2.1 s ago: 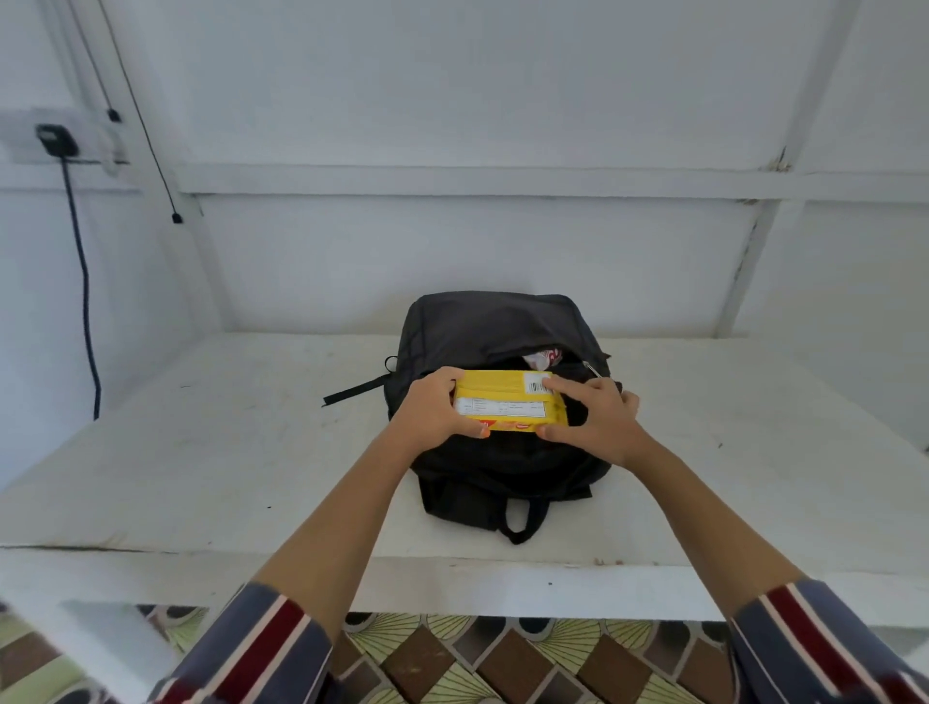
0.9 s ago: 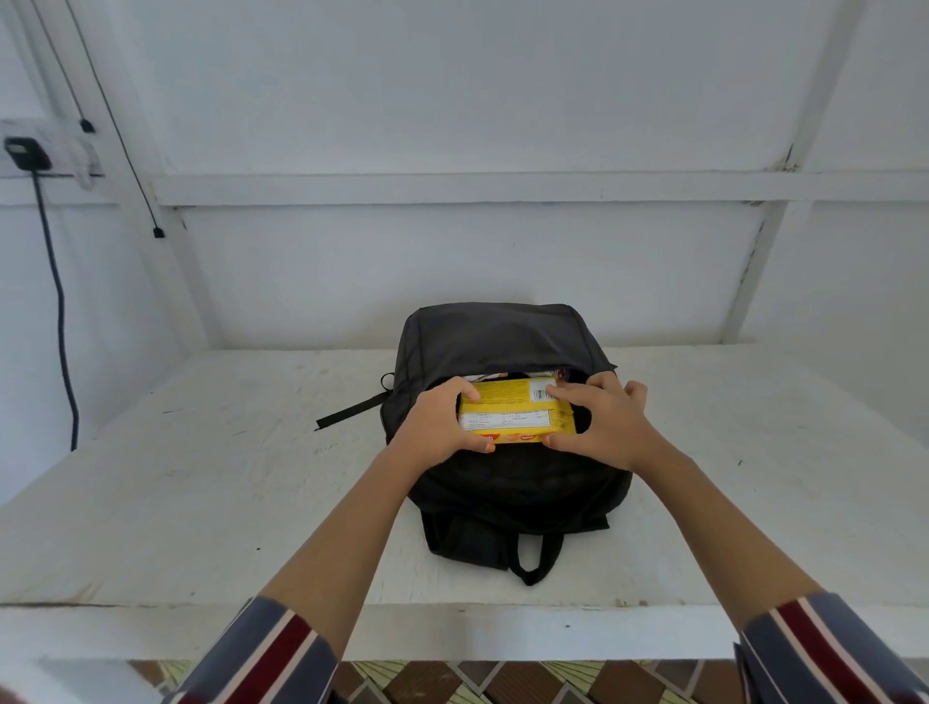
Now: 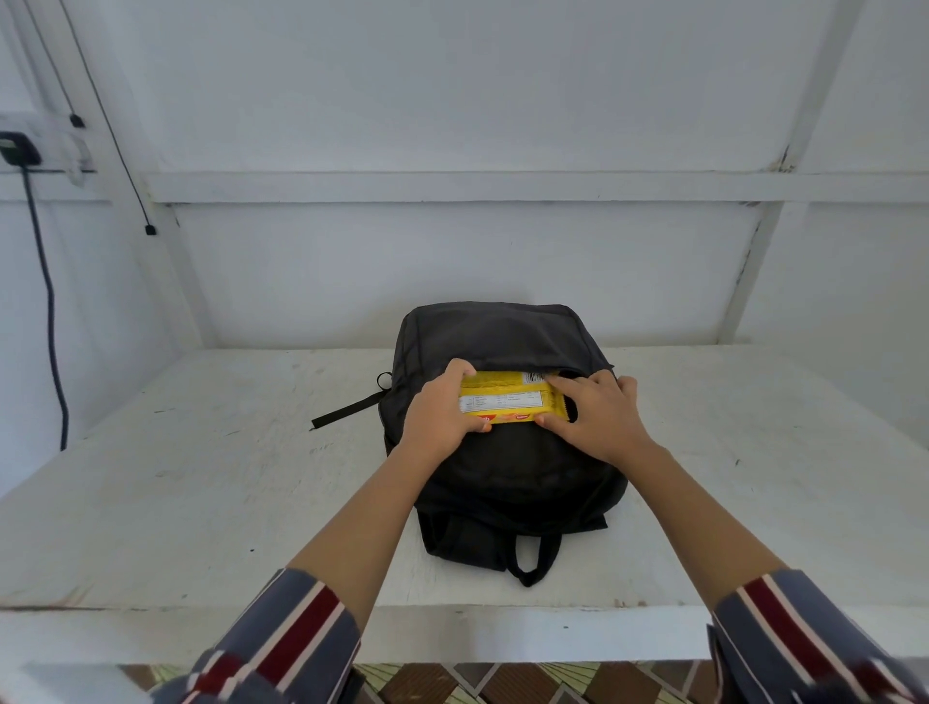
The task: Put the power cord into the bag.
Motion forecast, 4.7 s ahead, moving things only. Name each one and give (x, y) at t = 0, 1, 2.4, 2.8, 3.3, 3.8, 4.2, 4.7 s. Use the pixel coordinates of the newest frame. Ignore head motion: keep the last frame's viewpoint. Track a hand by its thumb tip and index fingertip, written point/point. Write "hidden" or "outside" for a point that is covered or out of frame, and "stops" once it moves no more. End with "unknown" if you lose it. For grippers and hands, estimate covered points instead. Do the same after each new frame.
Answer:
left hand: (489, 421)/(471, 372) (469, 416)/(458, 389) (469, 393)/(452, 371) (473, 381)/(478, 378) (473, 383)/(479, 386) (474, 390)/(481, 385) (479, 395)/(486, 394) (486, 407)/(483, 396)
right hand: (535, 406)/(544, 366) (535, 410)/(562, 361) (540, 403)/(562, 356) (544, 400)/(557, 375) (562, 398)/(563, 401) (568, 394)/(566, 397) (554, 406)/(548, 391) (547, 397)/(543, 396)

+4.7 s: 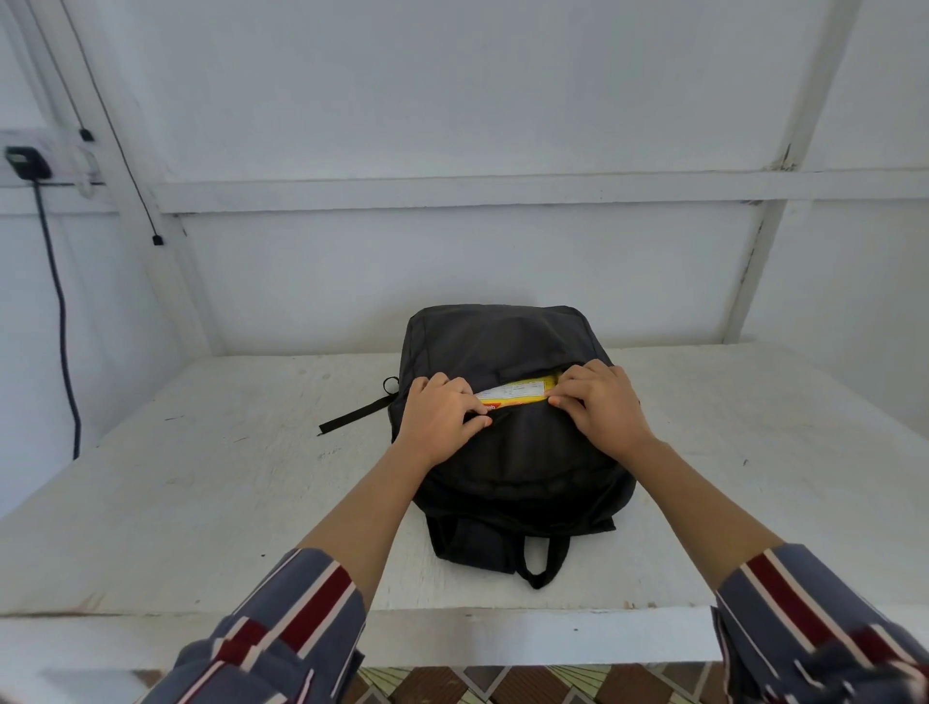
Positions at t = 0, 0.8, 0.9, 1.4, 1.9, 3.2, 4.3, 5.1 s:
yellow snack packet: (515, 392) (510, 391) (512, 389) (517, 391) (536, 391) (498, 397) hidden hidden
left hand: (492, 410)/(489, 399) (479, 409)/(477, 412) (481, 405)/(479, 410) (491, 398)/(499, 382) (522, 389)/(531, 378) (603, 365)/(584, 317) (554, 371)/(540, 350) (522, 373)/(510, 362)
right hand: (553, 399)/(549, 399) (539, 410)/(535, 402) (545, 416)/(542, 407) (539, 398)/(538, 390) (624, 402)/(610, 378) (597, 388)/(590, 372) (570, 379)/(564, 365) (588, 364)/(582, 361)

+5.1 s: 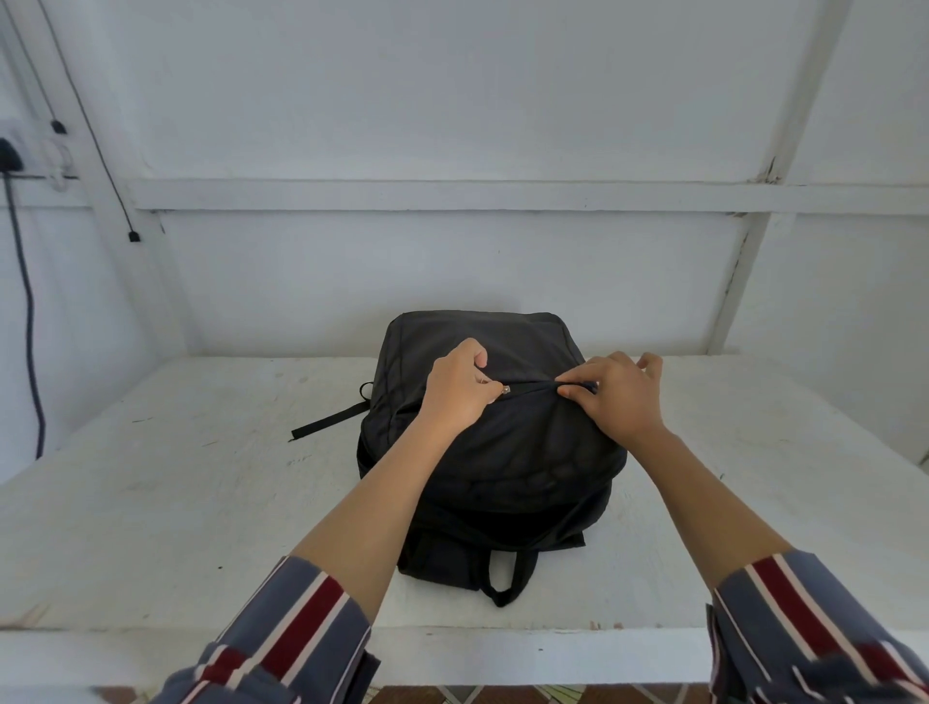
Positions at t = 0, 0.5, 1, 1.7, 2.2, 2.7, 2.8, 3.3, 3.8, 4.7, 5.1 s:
left hand: (495, 382)/(482, 371) (405, 389)/(389, 366) (388, 395)/(366, 375) (402, 383)/(400, 371) (530, 381)/(537, 367) (545, 387)/(553, 381) (545, 390)/(553, 383) (566, 433)/(569, 410) (579, 555)/(564, 522) (528, 537)/(509, 551) (413, 537)/(406, 557)
right hand: (563, 374)/(557, 372) (558, 377)/(554, 376) (555, 384)/(550, 383) (573, 388)/(558, 366) (626, 420)/(601, 399) (610, 427)/(599, 409) (611, 423)/(602, 411) (624, 473)/(618, 464) (573, 532)/(593, 536) (582, 514)/(578, 507) (559, 513)/(562, 499)

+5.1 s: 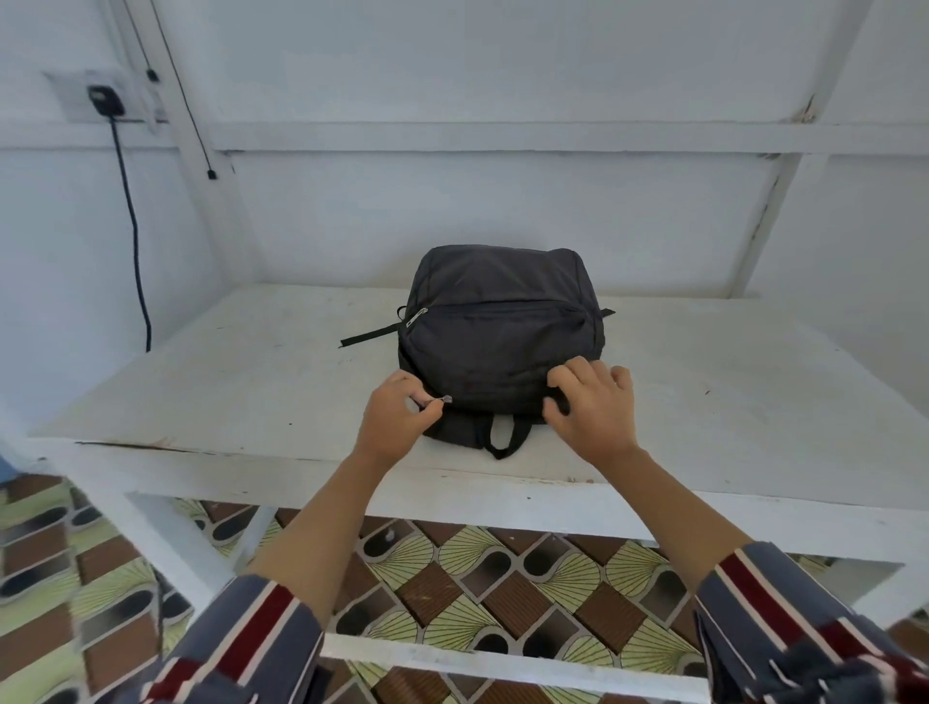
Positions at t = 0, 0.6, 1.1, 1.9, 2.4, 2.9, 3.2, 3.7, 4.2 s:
black backpack: (501, 344) (493, 338) (490, 342) (492, 342) (502, 342) (503, 247) (501, 186) stops
left hand: (434, 405)/(427, 412) (388, 359)/(374, 367) (386, 325)/(381, 333) (403, 393)/(404, 349) (412, 385)/(421, 367) (417, 224)/(424, 238) (430, 128)/(433, 144) (436, 103)/(440, 109) (432, 109)/(430, 99)
right hand: (551, 396)/(553, 383) (465, 392)/(468, 396) (464, 399)/(472, 407) (599, 372)/(586, 327) (589, 389)/(587, 360) (594, 233)/(584, 231) (595, 133)/(587, 148) (582, 103)/(584, 114) (581, 105)/(594, 103)

